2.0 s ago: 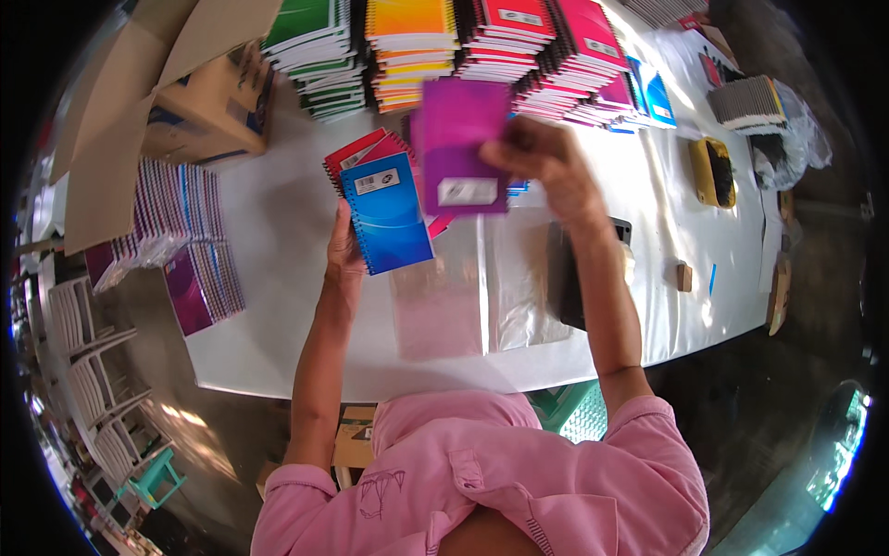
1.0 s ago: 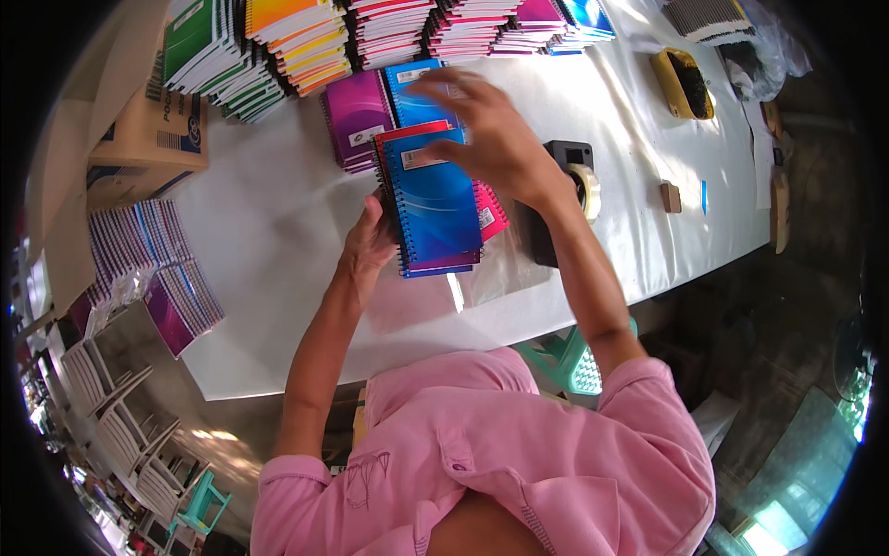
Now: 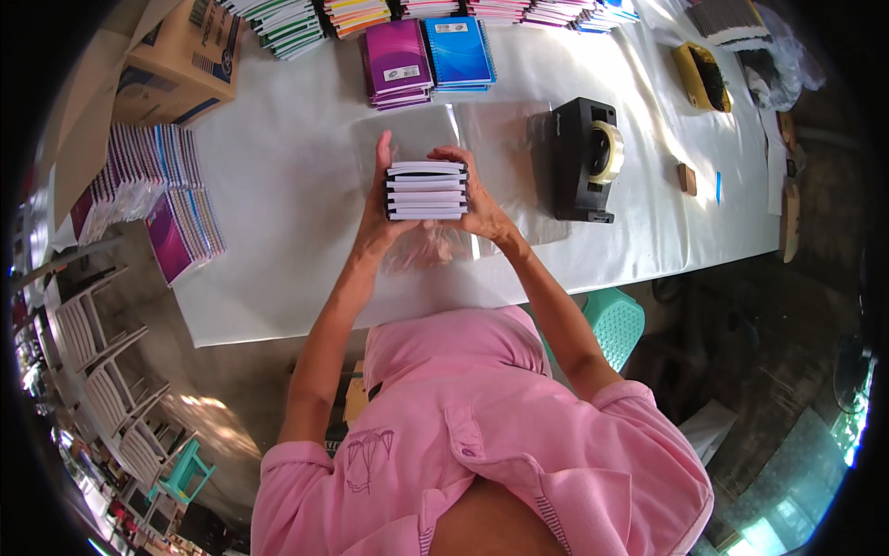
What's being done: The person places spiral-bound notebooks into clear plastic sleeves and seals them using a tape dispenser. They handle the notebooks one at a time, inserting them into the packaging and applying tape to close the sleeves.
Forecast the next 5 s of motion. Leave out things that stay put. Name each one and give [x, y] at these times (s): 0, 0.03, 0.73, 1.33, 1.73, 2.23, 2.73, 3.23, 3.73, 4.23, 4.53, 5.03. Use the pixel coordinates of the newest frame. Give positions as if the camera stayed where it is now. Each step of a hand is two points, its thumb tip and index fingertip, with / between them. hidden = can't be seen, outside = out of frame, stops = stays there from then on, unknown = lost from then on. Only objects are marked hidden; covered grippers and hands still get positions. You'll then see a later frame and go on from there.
stack of spiral notebooks: [425, 190] [426, 185] [438, 168] [441, 172] [456, 173] [456, 174] [459, 172] [464, 173] [458, 175] stops
clear plastic sleeve: [458, 188] [458, 188] [458, 188] [458, 188] [458, 188] [458, 188] [458, 188] [458, 188] [458, 188] [490, 191] stops
black tape dispenser: [585, 158] [585, 158] [585, 158] [585, 158] [585, 158] [585, 158] [584, 159] [607, 144] [617, 124] stops
left hand: [418, 209]/[376, 133] [422, 208]/[379, 131] [416, 201]/[400, 147] [417, 203]/[401, 154] [436, 181]/[428, 160] [442, 178]/[440, 173] [438, 177]/[435, 170] [441, 178]/[437, 179] [439, 177]/[436, 171] [434, 178]/[431, 173] [436, 177]/[434, 173] [437, 178]/[427, 166]
right hand: [426, 226]/[441, 149] [425, 224]/[441, 149] [442, 207]/[461, 139] [447, 208]/[461, 144] [468, 172]/[474, 143] [472, 165]/[485, 161] [529, 199]/[535, 182] [580, 182]/[589, 172] [561, 137]/[580, 122] [553, 184]/[566, 182] [563, 189]/[568, 179] [563, 192]/[568, 187]

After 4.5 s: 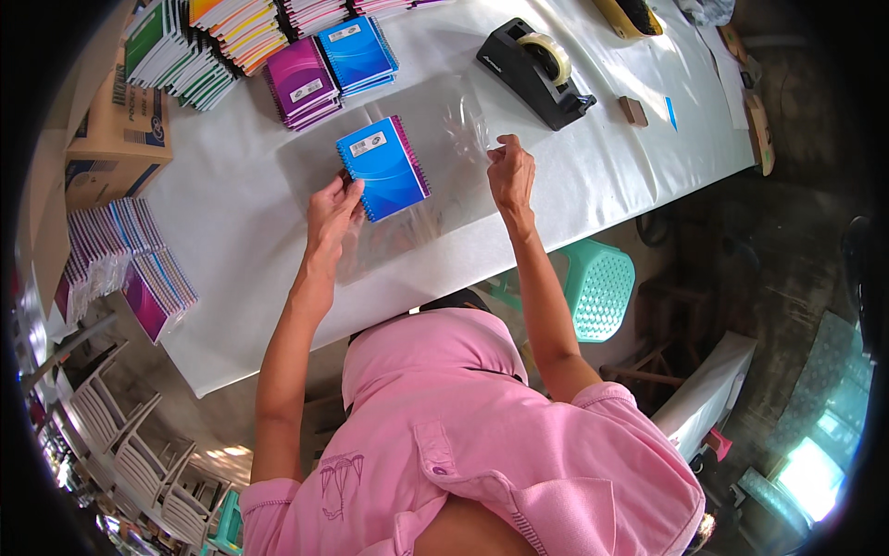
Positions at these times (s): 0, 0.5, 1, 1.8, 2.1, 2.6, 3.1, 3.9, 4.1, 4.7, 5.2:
clear plastic sleeve: [396, 175] [393, 177] [382, 176] [380, 189] [378, 192] [374, 188] [376, 187] [373, 189] [378, 187] [367, 186] [380, 181]
left hand: [363, 179]/[364, 174] [365, 179]/[356, 170] [368, 175]/[343, 158] [366, 184]/[343, 169] [364, 261]/[346, 238] [348, 256]/[307, 253] [403, 272]/[412, 236] [370, 263]/[346, 246] [384, 266]/[366, 239] [345, 222]/[303, 217] [367, 215]/[342, 193]
right hand: [500, 154]/[502, 143] [499, 157]/[502, 150] [380, 215]/[380, 199] [392, 187]/[377, 183] [383, 191]/[374, 184] [384, 187]/[375, 180] [363, 217]/[378, 199] [366, 209]/[377, 195] [365, 213]/[378, 198] [369, 201]/[378, 196] [376, 195]/[381, 190]

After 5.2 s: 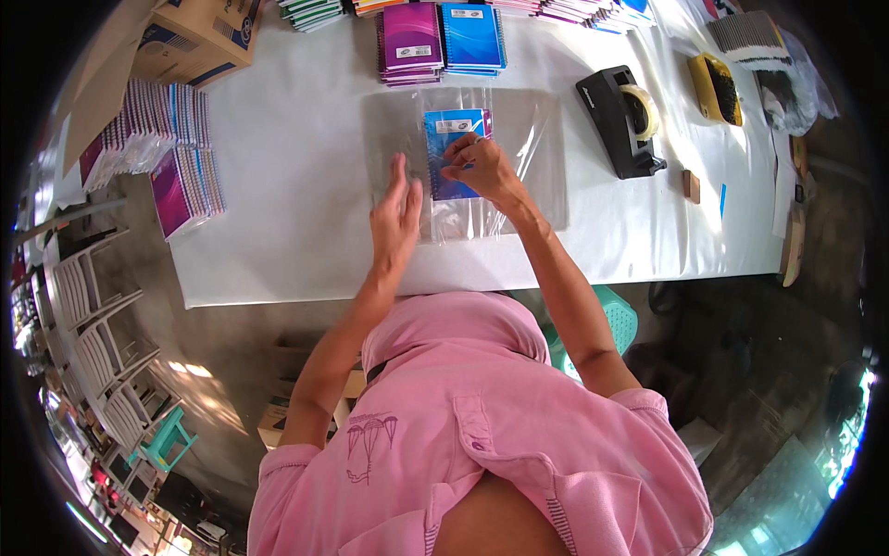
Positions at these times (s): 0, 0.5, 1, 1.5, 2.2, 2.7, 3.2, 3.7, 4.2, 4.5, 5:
left hand: [431, 190]/[413, 161] [428, 147]/[428, 139] [411, 166]/[417, 170] [393, 234]/[395, 189] [437, 149]/[467, 142] [449, 152]/[480, 142] [456, 146]/[484, 136] [448, 139]/[499, 79] [445, 141]/[502, 76] [440, 141]/[495, 76] [445, 144]/[486, 71]
right hand: [444, 175]/[450, 172] [441, 188]/[447, 181] [441, 190]/[453, 186] [449, 186]/[455, 184] [464, 190]/[457, 181] [502, 184]/[471, 165] [500, 191]/[458, 164] [497, 203]/[455, 181] [650, 153]/[651, 155] [655, 156]/[645, 155] [658, 196]/[663, 196]

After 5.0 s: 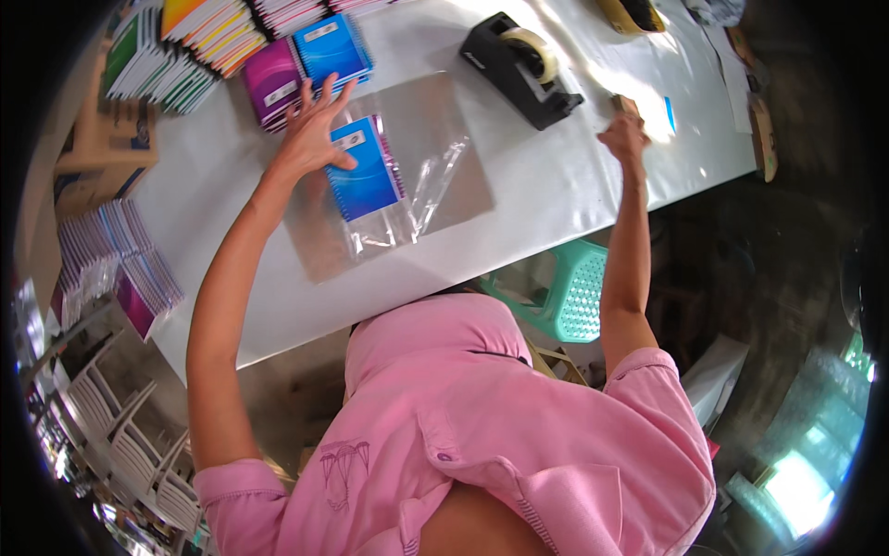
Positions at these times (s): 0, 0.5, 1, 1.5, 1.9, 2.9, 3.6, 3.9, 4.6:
left hand: [346, 167]/[357, 81] [351, 163]/[357, 81] [346, 156]/[316, 117] [356, 215]/[315, 162] [348, 218]/[330, 185] [342, 177]/[354, 149] [330, 211]/[357, 162] [325, 213]/[355, 164] [339, 204]/[365, 158]
right hand: [593, 134]/[599, 133] [359, 180]/[373, 161] [361, 175]/[392, 157] [379, 214]/[396, 140] [394, 213]/[400, 155] [372, 166]/[366, 149] [565, 85]/[570, 85] [583, 95]/[573, 94] [392, 160]/[388, 180]

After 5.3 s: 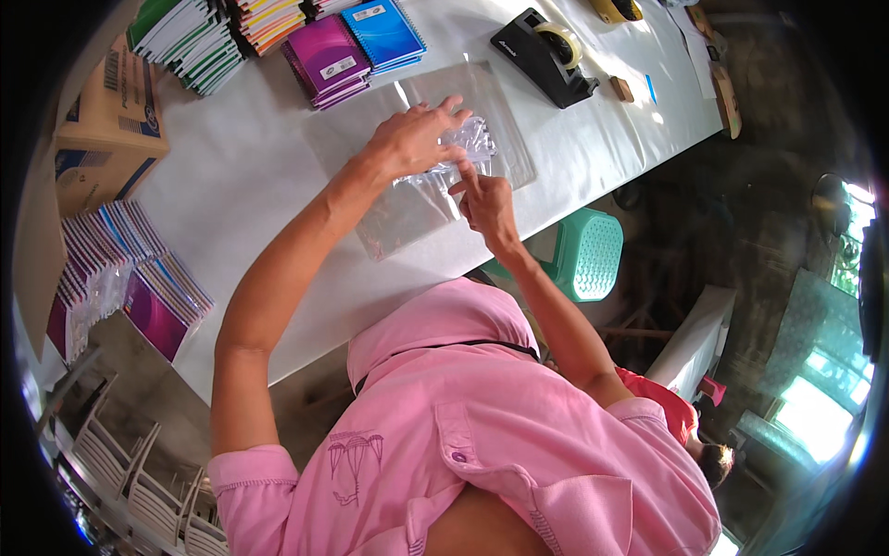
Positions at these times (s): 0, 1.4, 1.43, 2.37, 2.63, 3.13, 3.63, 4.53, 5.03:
stack of spiral notebooks: [447, 147] [471, 144] [471, 142] [460, 144] [453, 144] [456, 140] stops
clear plastic sleeve: [447, 147] [471, 144] [471, 142] [460, 144] [453, 144] [456, 140] stops
left hand: [459, 155]/[462, 118] [421, 124]/[405, 85] [422, 127]/[401, 89] [420, 183]/[417, 144] [419, 186]/[411, 146] [426, 177]/[427, 136] [425, 177]/[416, 134] [431, 177]/[449, 143] [438, 143]/[442, 111]
right hand: [460, 165]/[453, 190] [516, 138]/[510, 138] [517, 139]/[512, 136] [495, 178]/[498, 119] [481, 190]/[479, 137] [463, 181]/[460, 135] [473, 193]/[463, 139] [472, 184]/[465, 142] [461, 145]/[463, 121]

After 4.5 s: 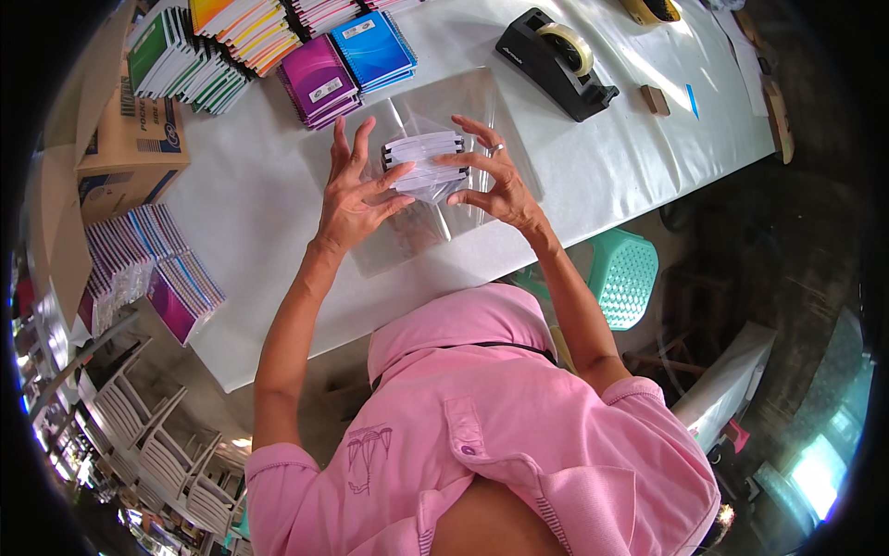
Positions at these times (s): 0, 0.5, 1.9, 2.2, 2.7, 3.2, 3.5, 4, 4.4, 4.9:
stack of spiral notebooks: [424, 163] [421, 161] [431, 174] [435, 173] [437, 172] [431, 172] [443, 174] [449, 209] [336, 197] [156, 318]
clear plastic sleeve: [424, 165] [421, 161] [431, 174] [435, 173] [437, 172] [431, 172] [443, 174] [449, 209] [336, 197] [156, 318]
left hand: [408, 201]/[417, 168] [406, 169]/[408, 135] [394, 210]/[424, 157] [398, 208]/[428, 159] [407, 198]/[432, 155] [407, 198]/[432, 156] [422, 198]/[433, 147] [412, 164]/[423, 138] [439, 191]/[430, 159] [457, 196]/[455, 169]
right hand: [447, 210]/[439, 165] [434, 168]/[436, 142] [619, 85]/[608, 83] [620, 123]/[626, 125] [443, 191]/[449, 205] [436, 181]/[443, 204] [440, 194]/[447, 209] [473, 189]/[475, 192] [345, 194]/[358, 146] [170, 314]/[162, 280]

